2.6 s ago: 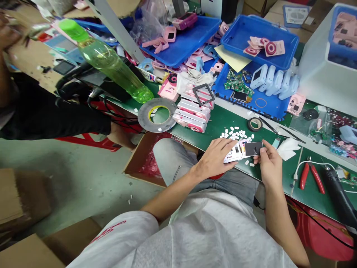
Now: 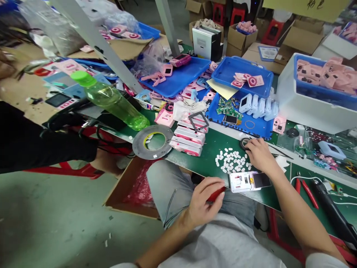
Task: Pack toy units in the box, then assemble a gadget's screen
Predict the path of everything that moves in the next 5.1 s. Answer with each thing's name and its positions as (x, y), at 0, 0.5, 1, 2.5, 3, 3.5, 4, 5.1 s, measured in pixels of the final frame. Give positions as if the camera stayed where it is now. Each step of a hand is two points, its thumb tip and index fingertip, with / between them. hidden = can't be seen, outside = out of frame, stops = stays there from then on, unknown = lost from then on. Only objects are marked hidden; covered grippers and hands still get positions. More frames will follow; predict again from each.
small black tape roll: (245, 144) (229, 184) (220, 197) (231, 201) (231, 200) (222, 199) (227, 195) (233, 193)
left hand: (219, 192)/(225, 186) (231, 204)/(227, 187) (215, 209)/(222, 199) (230, 211)/(230, 215) (231, 206)/(226, 212) (220, 205)/(220, 191) (220, 201)/(218, 197) (226, 201)/(225, 190)
right hand: (248, 150)/(244, 149) (234, 189)/(231, 192) (225, 195)/(219, 185) (232, 198)/(225, 183) (233, 198)/(225, 183) (227, 210)/(225, 204) (227, 209)/(228, 206) (231, 205)/(233, 203)

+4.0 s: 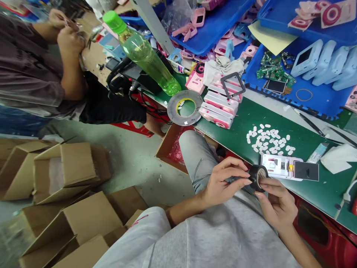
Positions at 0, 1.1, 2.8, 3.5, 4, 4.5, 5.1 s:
small black tape roll: (258, 178) (267, 178) (304, 202) (302, 196) (302, 206) (290, 199) (258, 167)
left hand: (251, 183)/(250, 179) (258, 185)/(259, 173) (278, 185)/(265, 193) (276, 190)/(265, 189) (289, 224)/(299, 216) (284, 210)/(292, 214) (255, 178)/(250, 179)
right hand: (256, 192)/(258, 190) (262, 190)/(266, 189) (295, 209)/(294, 196) (292, 199)/(293, 189) (294, 209)/(304, 218) (281, 214)/(286, 213) (310, 154)/(320, 154)

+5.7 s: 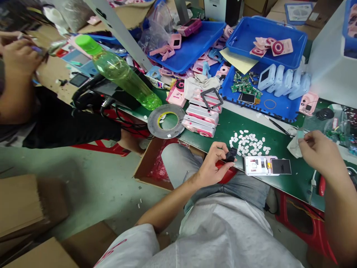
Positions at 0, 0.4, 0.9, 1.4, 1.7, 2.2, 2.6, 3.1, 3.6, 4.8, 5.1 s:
small black tape roll: (231, 155) (241, 174) (250, 183) (259, 187) (265, 187) (267, 196) (261, 193) (265, 193) (270, 189) (273, 193) (264, 187)
light blue utility knife: (300, 141) (284, 154) (270, 172) (283, 180) (286, 187) (290, 195) (280, 192) (280, 186) (283, 181) (292, 191) (283, 189)
left hand: (232, 164)/(223, 161) (234, 186)/(218, 173) (229, 191)/(226, 198) (227, 202)/(223, 207) (240, 184)/(242, 176) (253, 181)/(251, 194) (254, 178)/(251, 187) (255, 175)/(246, 184) (255, 173)/(250, 182) (258, 197)/(256, 207) (247, 182)/(246, 191)
right hand: (297, 143)/(304, 142) (269, 158)/(269, 154) (245, 187)/(249, 181) (255, 191)/(258, 184) (261, 189)/(258, 183) (265, 193)/(272, 197) (260, 190)/(264, 194) (264, 189)/(271, 199) (270, 183)/(275, 195) (275, 195)/(266, 191) (265, 189)/(259, 185)

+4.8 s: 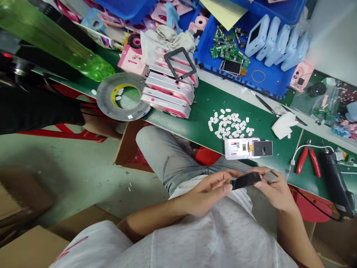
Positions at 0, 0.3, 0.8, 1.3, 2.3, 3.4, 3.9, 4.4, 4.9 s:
small black tape roll: (250, 179) (242, 173) (238, 175) (234, 174) (222, 171) (223, 179) (222, 183) (236, 194) (252, 208)
light blue utility knife: (271, 176) (262, 173) (262, 178) (257, 175) (239, 175) (240, 177) (245, 181) (255, 192) (260, 199)
left hand: (231, 186)/(231, 193) (221, 170)/(222, 178) (207, 177)/(210, 185) (203, 181)/(207, 190) (212, 201)/(212, 204) (213, 209)/(208, 210) (210, 215)/(206, 213) (227, 232)/(222, 227) (248, 248)/(243, 240)
right hand: (253, 181)/(246, 175) (244, 175)/(239, 169) (239, 177)/(237, 170) (236, 175)/(231, 169) (232, 181)/(239, 159) (232, 184)/(235, 161) (241, 187)/(241, 164) (250, 198)/(251, 175) (257, 210)/(256, 181)

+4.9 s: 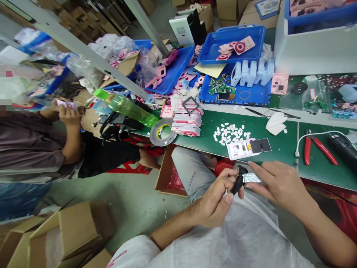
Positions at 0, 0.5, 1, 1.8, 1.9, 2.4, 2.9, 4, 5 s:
white toy gadget with black screen: (248, 148) (248, 148) (248, 148) (248, 148) (248, 148) (243, 150) (245, 136) (251, 136) (251, 136)
small black tape roll: (239, 179) (247, 178) (256, 179) (251, 121) (252, 120) (249, 118) stops
light blue utility knife: (252, 178) (294, 150) (295, 147) stops
strip of black tape: hidden (235, 182) (242, 173) (219, 163) (216, 160) (216, 156) (222, 153) (237, 155) (239, 157)
left hand: (232, 199)/(233, 201) (227, 184)/(229, 192) (236, 169)/(234, 179) (210, 165)/(212, 170) (208, 162)/(212, 166) (209, 156)/(215, 161) (214, 152)/(218, 160) (227, 155)/(226, 160) (233, 153)/(232, 148)
right hand: (246, 183)/(248, 166) (287, 151)/(294, 147) (256, 181)/(252, 160) (251, 115)/(252, 117) (250, 116)/(252, 116) (241, 155)/(228, 142) (238, 148)/(234, 131) (239, 151)/(245, 159) (259, 151)/(266, 156)

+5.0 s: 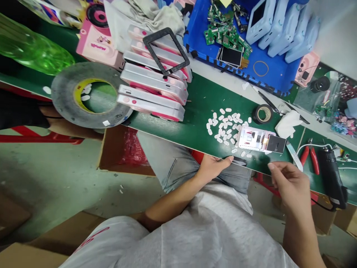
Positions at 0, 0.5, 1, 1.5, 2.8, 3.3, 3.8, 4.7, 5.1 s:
light blue utility knife: (294, 156) (295, 151) (247, 164) (243, 163) (245, 164) (248, 165) (253, 168) (287, 166) (302, 156)
strip of black tape: (239, 162) (239, 161) (238, 162) (236, 162) (237, 161) (237, 161) (237, 160) (236, 171) (235, 177)
left hand: (233, 156)/(230, 146) (233, 156)/(232, 148) (234, 156)/(232, 148) (233, 155)/(232, 149) (233, 156)/(231, 147) (232, 155)/(230, 145) (232, 155)/(229, 147) (231, 161)/(226, 155) (232, 176)/(229, 179)
right hand: (269, 163)/(269, 166) (297, 157)/(294, 153) (253, 168)/(248, 168) (252, 167)/(247, 167) (254, 168)/(249, 169) (257, 171)/(251, 170) (263, 172)/(257, 172) (286, 172)/(289, 161) (293, 169)/(317, 159)

